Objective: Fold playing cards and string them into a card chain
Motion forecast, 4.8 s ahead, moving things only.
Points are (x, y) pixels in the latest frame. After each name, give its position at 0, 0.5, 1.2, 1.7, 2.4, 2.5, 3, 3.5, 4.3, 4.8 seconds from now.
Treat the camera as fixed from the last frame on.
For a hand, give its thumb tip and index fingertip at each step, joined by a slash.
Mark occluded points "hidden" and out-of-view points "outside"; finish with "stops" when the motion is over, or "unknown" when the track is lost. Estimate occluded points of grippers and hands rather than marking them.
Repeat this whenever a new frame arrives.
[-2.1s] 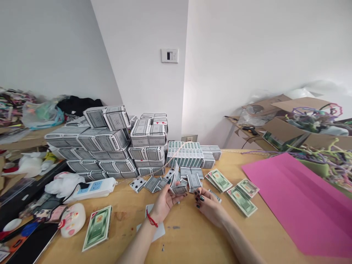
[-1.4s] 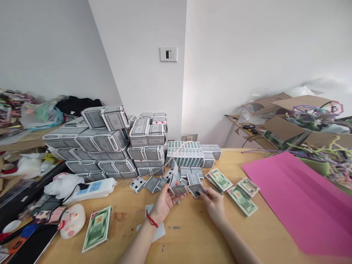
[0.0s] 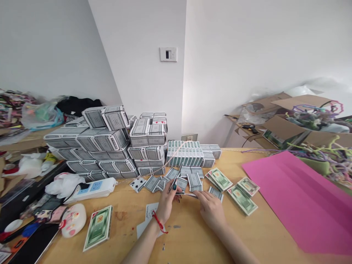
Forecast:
folded playing card chain: (177, 190) (178, 191) (181, 195) (181, 196) (188, 190) (188, 190) (190, 192) stops
folded playing card: (191, 194) (194, 193) (195, 196) (196, 197) (201, 192) (202, 192) (204, 191) (204, 186) (201, 188) (200, 190)
left hand: (174, 186)/(179, 183) (175, 186)/(179, 183) (175, 188)/(181, 188) (175, 189)/(181, 189) (180, 192)/(185, 191) (180, 193)/(186, 197) (183, 196)/(182, 209) (183, 195)/(182, 208) (184, 197)/(186, 207) (187, 199)/(188, 204)
right hand: (205, 202)/(192, 193) (196, 196)/(193, 193) (201, 197)/(193, 199) (198, 198)/(193, 201) (199, 193)/(202, 202) (199, 192)/(201, 201) (201, 192)/(201, 194) (203, 187)/(201, 186) (200, 189)/(197, 186) (200, 191)/(197, 192)

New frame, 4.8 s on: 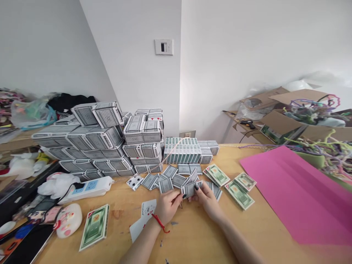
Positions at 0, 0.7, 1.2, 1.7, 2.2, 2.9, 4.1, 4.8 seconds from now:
folded playing card chain: (188, 189) (189, 199) (188, 197) (184, 196) (168, 181) (171, 184) (178, 185) (178, 185)
left hand: (184, 196)/(185, 201) (187, 208)/(187, 186) (186, 204)/(183, 180) (183, 201)/(184, 184) (171, 189)/(174, 177) (173, 192)/(178, 184) (170, 185)/(175, 186) (173, 185)/(175, 186)
right hand: (197, 188)/(194, 189) (194, 197)/(192, 197) (194, 194)/(193, 194) (194, 195)/(194, 185) (181, 207)/(176, 194) (183, 194)/(181, 177) (198, 179)/(199, 168) (201, 178)/(200, 170)

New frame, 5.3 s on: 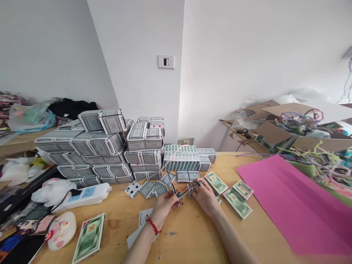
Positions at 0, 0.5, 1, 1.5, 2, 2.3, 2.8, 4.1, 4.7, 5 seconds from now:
folded playing card chain: (179, 194) (179, 195) (179, 195) (179, 196) (163, 181) (163, 183) (165, 187) (171, 226) (169, 228) (168, 228)
red diamond playing card: (134, 239) (134, 239) (134, 239) (134, 239) (140, 244) (150, 229) (160, 220) (195, 187) (194, 192) (195, 193)
left hand: (180, 195)/(180, 194) (180, 196)/(180, 193) (179, 196)/(179, 191) (180, 198)/(178, 188) (163, 187)/(168, 180) (165, 189)/(168, 181) (166, 190)/(170, 183) (167, 220)/(177, 201) (164, 221)/(177, 204) (165, 222)/(177, 205)
right hand: (200, 184)/(199, 181) (197, 185)/(195, 184) (198, 186)/(197, 177) (193, 189)/(190, 180) (149, 256)/(141, 238) outside/(140, 242) (162, 237)/(162, 216) (207, 184)/(207, 183) (204, 187)/(203, 189) (205, 187)/(204, 190)

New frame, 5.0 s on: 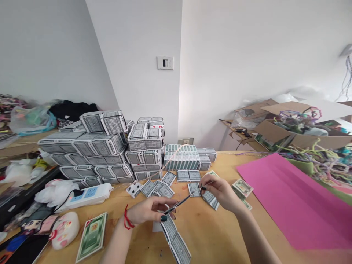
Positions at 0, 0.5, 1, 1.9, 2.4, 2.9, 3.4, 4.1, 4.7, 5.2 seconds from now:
red diamond playing card: (195, 191) (196, 192) (195, 192) (196, 191) (196, 192) (194, 193) (190, 193) (187, 193) (186, 197) (183, 194)
left hand: (166, 220)/(178, 203) (165, 220)/(177, 204) (166, 220)/(177, 204) (165, 217)/(177, 204) (164, 218)/(177, 205) (165, 216)/(177, 207) (166, 214)/(177, 205) (168, 213)/(179, 207) (166, 219)/(183, 218) (174, 194)/(186, 207)
right hand: (205, 185)/(204, 188) (206, 185)/(203, 188) (207, 185)/(204, 189) (207, 185)/(203, 189) (210, 187)/(199, 188) (209, 189)/(198, 191) (204, 191)/(195, 193) (196, 195)/(192, 197) (189, 196)/(187, 201) (188, 192)/(189, 197)

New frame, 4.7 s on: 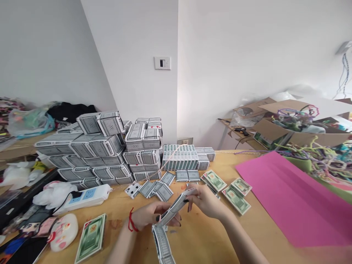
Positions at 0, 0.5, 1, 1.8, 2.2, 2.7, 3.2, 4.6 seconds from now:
folded playing card chain: (163, 227) (162, 224) (161, 226) (161, 224) (160, 225) (160, 226) (162, 230) (172, 232)
red diamond playing card: (184, 197) (181, 193) (181, 195) (180, 194) (180, 196) (172, 196) hidden hidden
left hand: (164, 220)/(181, 218) (172, 194)/(184, 206) stops
right hand: (187, 196)/(186, 201) (187, 192)/(187, 197) (186, 195)/(186, 203) (183, 191)/(180, 196) (181, 193)/(180, 199) (180, 201)/(172, 190) (173, 207)/(170, 195) (177, 197)/(174, 204)

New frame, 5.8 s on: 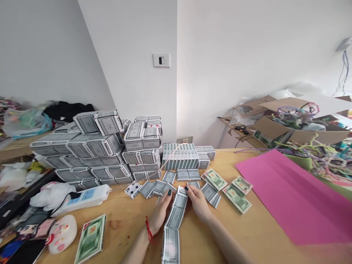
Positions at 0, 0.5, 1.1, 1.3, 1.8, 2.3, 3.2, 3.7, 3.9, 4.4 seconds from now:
folded playing card chain: (173, 224) (173, 225) (171, 228) (171, 229) (168, 225) (165, 223) stops
folded playing card: (194, 185) (194, 185) (193, 188) (193, 188) (188, 189) (187, 183) (183, 187) stops
folded playing card: (208, 191) (208, 191) (204, 195) (203, 196) (200, 199) (195, 206) stops
left hand: (173, 193)/(180, 194) (175, 197)/(178, 187) (173, 194)/(178, 187) (173, 193)/(179, 190) (170, 190)/(177, 189) (166, 187)/(174, 187) (166, 186)/(171, 185) stops
right hand: (187, 188)/(187, 197) (186, 189)/(180, 188) (193, 186)/(196, 179) (193, 192)/(197, 180) (192, 186)/(192, 189) (191, 186)/(191, 185) (186, 191)/(185, 192) (188, 192)/(185, 190) (188, 192)/(184, 189) (187, 192)/(186, 193)

